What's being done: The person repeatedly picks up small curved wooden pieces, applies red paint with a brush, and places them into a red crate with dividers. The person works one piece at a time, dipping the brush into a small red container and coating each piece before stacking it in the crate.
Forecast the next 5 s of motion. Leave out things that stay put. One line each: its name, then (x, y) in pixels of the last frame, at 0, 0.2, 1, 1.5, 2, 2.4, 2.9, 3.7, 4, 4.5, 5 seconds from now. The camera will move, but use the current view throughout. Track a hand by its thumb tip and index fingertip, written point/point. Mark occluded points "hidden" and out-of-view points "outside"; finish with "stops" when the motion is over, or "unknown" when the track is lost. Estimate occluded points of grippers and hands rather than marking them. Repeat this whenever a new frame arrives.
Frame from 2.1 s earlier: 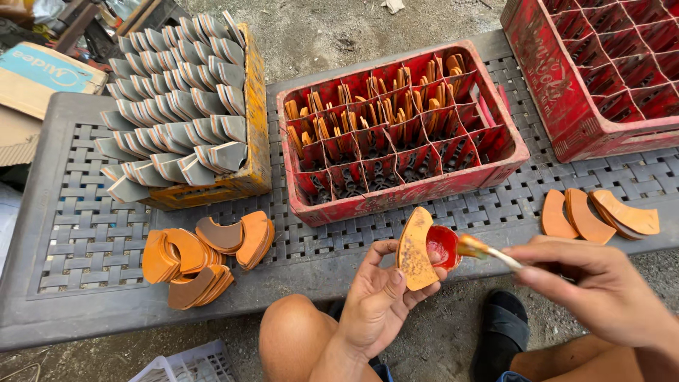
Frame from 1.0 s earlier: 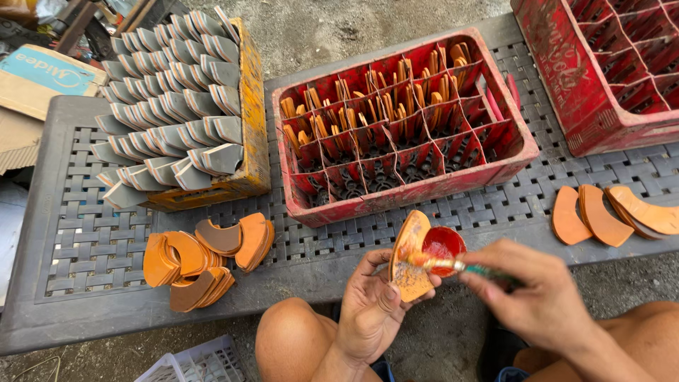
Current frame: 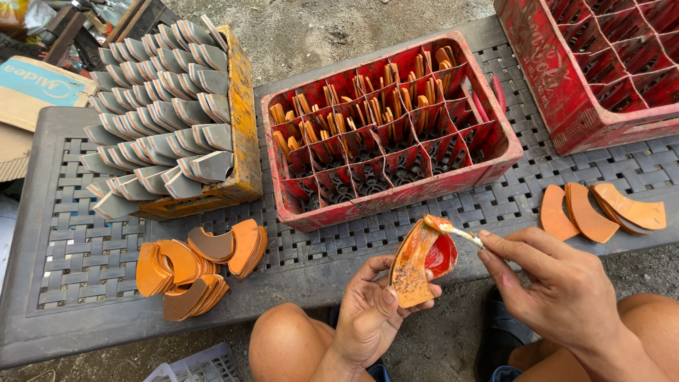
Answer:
stack of curved orange pieces: (413, 265) (412, 268) (415, 264) (415, 264) (418, 266) (410, 253) (402, 251) (415, 263) (417, 264) (408, 261) (407, 254)
paint-stained toothbrush: (471, 238) (475, 236) (467, 281) (450, 260) outside (456, 258) (455, 241) (482, 226) (474, 229) (536, 255) (434, 282)
left hand: (390, 289)/(402, 259) (389, 292)/(403, 259) (395, 290)/(404, 258) (401, 295)/(406, 261) (419, 304)/(410, 269) (411, 282)/(380, 241) (408, 281)/(370, 243) (413, 295)/(390, 257) (413, 298)/(389, 263) (409, 291)/(383, 257) (412, 286)/(379, 248)
right hand: (487, 260)/(485, 235) (490, 257)/(488, 234) (483, 298)/(473, 275) (466, 273)/(457, 253) (611, 186)/(625, 171) (473, 276)/(472, 255) (468, 257)/(467, 241) (502, 237)/(496, 218) (498, 244)/(493, 230) (534, 253)/(548, 238) (445, 296)/(440, 278)

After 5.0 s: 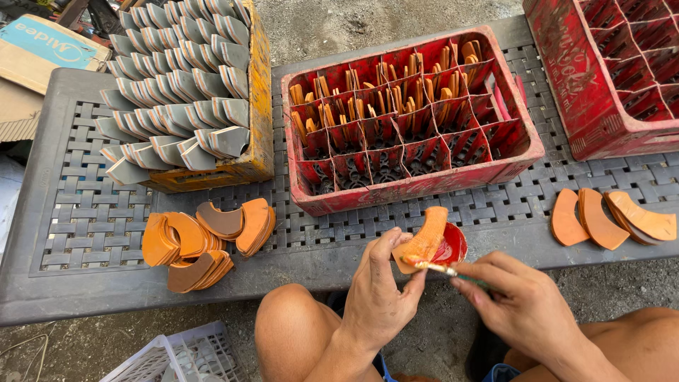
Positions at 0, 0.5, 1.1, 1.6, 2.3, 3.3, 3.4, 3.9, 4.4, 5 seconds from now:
stack of curved orange pieces: (423, 241) (430, 256) (438, 264) (421, 263) (428, 267) (434, 276) (435, 277) (428, 282) (432, 283) (424, 243)
paint-stained toothbrush: (448, 271) (557, 218) (528, 273) (514, 287) (458, 269) (473, 235) (480, 230) (473, 267) (466, 248) (472, 244)
left hand: (425, 273)/(397, 232) (421, 285)/(405, 229) (419, 299)/(431, 238) (421, 295)/(436, 258) (411, 283)/(443, 274) (424, 304)/(449, 288) (423, 303)/(449, 287) (417, 311)/(447, 284) (420, 310)/(450, 290) (422, 265)/(407, 239)
right hand: (458, 285)/(455, 266) (508, 284)/(552, 214) (468, 300)/(483, 219) (442, 306)/(468, 246) (474, 273)/(474, 272) (481, 246)/(492, 237) (489, 241)/(500, 229) (484, 279)/(481, 261) (474, 259)/(480, 241) (491, 258)/(497, 241)

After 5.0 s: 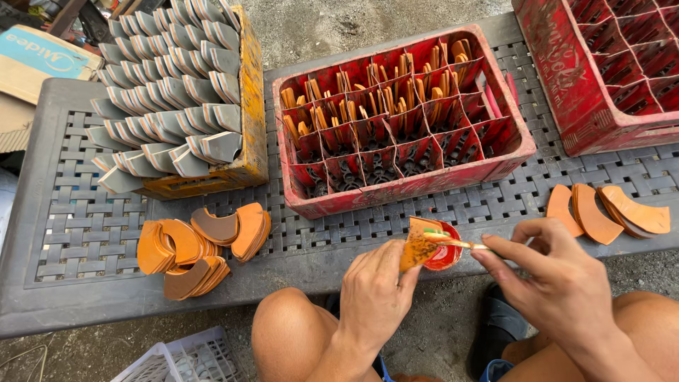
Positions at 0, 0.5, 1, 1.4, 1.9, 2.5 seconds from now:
stack of curved orange pieces: (419, 244) (423, 249) (429, 254) (428, 249) (414, 244) (424, 251)
paint-stained toothbrush: (467, 245) (468, 226) (466, 247) (458, 264) (467, 233) (538, 224)
right hand: (486, 258)/(491, 241) (481, 236)/(491, 225) (476, 255)/(482, 242) (470, 274)/(471, 257) (479, 244)/(487, 232) (512, 237)/(575, 170)

